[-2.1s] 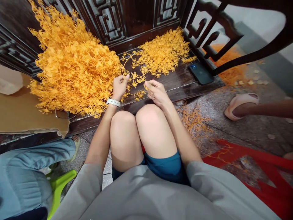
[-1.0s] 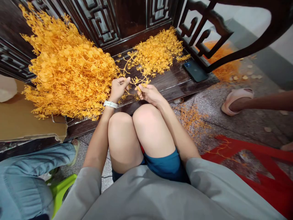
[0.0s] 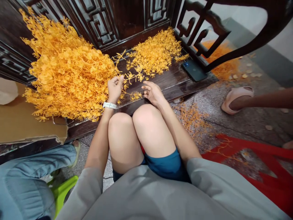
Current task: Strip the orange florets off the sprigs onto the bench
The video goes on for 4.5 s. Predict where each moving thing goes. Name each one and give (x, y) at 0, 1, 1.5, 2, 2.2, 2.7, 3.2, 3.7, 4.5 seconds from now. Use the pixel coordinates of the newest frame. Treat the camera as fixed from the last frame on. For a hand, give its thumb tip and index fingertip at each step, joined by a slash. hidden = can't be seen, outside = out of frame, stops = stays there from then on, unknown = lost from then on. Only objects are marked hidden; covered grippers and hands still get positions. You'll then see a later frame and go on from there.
orange plastic flower sprig: (125, 74) (129, 81) (138, 78) (142, 78) (139, 75) (123, 71) (119, 58) (125, 38) (128, 58)
left hand: (124, 73)/(122, 84) (127, 76)/(126, 82) (143, 71)/(137, 76) (138, 64)/(137, 73) (134, 68)/(134, 76) (116, 68)/(118, 73) (110, 46)/(117, 56) (132, 37)/(129, 28) (140, 67)/(134, 63)
right hand: (144, 80)/(145, 82) (154, 78)/(148, 84) (142, 78)/(141, 79) (152, 73)/(150, 84) (157, 70)/(155, 84) (204, 68)/(183, 89) (159, 56)/(151, 61) (156, 60)/(145, 72) (160, 62)/(153, 74)

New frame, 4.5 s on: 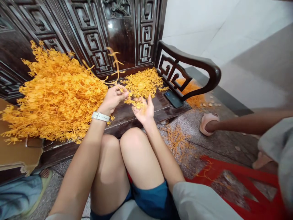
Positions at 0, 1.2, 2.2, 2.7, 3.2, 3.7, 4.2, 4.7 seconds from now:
orange plastic flower sprig: (120, 86) (126, 90) (127, 91) (131, 92) (136, 101) (135, 100) (129, 94) (134, 92)
left hand: (130, 94)/(125, 91) (136, 98)/(131, 99) (129, 95)/(127, 97) (137, 94)/(133, 97) (145, 105)/(140, 109) (147, 105)/(139, 108) (140, 101)/(133, 106) (139, 99)/(126, 105)
right hand: (146, 92)/(140, 100) (135, 100)/(139, 102) (129, 99)/(130, 102) unknown

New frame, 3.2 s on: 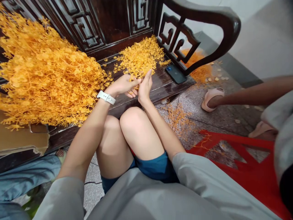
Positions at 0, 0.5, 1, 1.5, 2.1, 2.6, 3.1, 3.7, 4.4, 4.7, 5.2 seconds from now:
orange plastic flower sprig: (134, 78) (132, 77) (124, 69) (129, 65) (103, 63) (124, 64) (119, 72) (119, 69) (107, 61) (106, 56) (113, 57)
left hand: (144, 81)/(138, 87) (146, 81)/(137, 86) (138, 76)/(130, 83) (136, 72)/(121, 81) (99, 56)/(96, 71) (132, 75)/(124, 76) (127, 82)/(122, 77) (123, 62)/(118, 72) (110, 49)/(101, 59) (128, 69)/(110, 64) (129, 71)/(114, 65)
right hand: (144, 68)/(137, 73) (143, 69)/(140, 81) (141, 63)/(138, 78) (149, 63)/(150, 79) (172, 69)/(169, 83) (150, 49)/(152, 53) (145, 52)/(136, 61) (143, 61)/(144, 65) (131, 76)/(130, 71) (131, 74)/(130, 75) (128, 75)/(128, 78)

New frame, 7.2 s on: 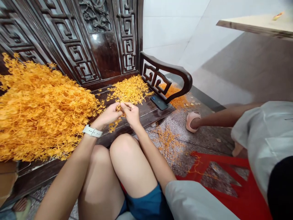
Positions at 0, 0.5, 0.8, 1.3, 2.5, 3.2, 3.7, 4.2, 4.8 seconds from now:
orange plastic flower sprig: (118, 109) (121, 108) (120, 109) (122, 106) (121, 102) (120, 106) (119, 107) (117, 113) (107, 92)
left hand: (123, 115)/(124, 111) (123, 113)/(122, 108) (123, 113)/(123, 110) (127, 103)/(123, 106) (125, 104)/(122, 107) (125, 99)/(121, 107) (131, 110)/(123, 113) (125, 112)/(121, 116) (109, 92)/(110, 97)
right hand: (121, 103)/(121, 105) (124, 101)/(126, 102) (124, 101)/(124, 104) (127, 98)/(127, 103) (123, 96)/(124, 106) (122, 95)/(121, 108) (123, 96)/(128, 109) (123, 95)/(126, 110) (134, 88)/(135, 89)

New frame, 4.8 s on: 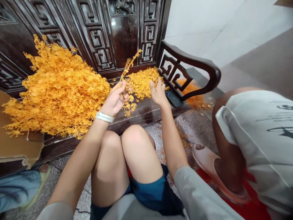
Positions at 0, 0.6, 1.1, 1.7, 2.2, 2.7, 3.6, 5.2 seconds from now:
orange plastic flower sprig: (126, 82) (130, 93) (133, 96) (133, 87) (112, 91) (131, 90) (121, 86) hidden
left hand: (128, 82)/(129, 87) (138, 87)/(134, 91) (136, 93)/(135, 93) (135, 91)/(130, 92) (118, 86)/(113, 86) (133, 92)/(131, 93) (127, 87)/(122, 89) unknown
right hand: (153, 81)/(152, 82) (140, 89)/(139, 96) (144, 89)/(141, 100) (143, 87)/(138, 97) (160, 91)/(156, 106) unknown

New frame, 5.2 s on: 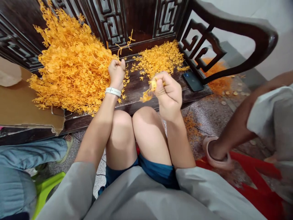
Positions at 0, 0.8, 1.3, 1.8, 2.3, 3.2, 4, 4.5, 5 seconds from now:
orange plastic flower sprig: hidden (157, 73) (137, 52) (143, 74) (131, 50) (148, 60) (138, 48) (132, 50) (134, 49)
right hand: (155, 74)/(150, 86) (162, 70)/(160, 78) (162, 74)/(155, 84) (140, 88)/(145, 96) (170, 105)/(159, 108) (149, 76)/(146, 79) (156, 122)/(159, 126) (162, 71)/(155, 73) (155, 133)/(153, 134)

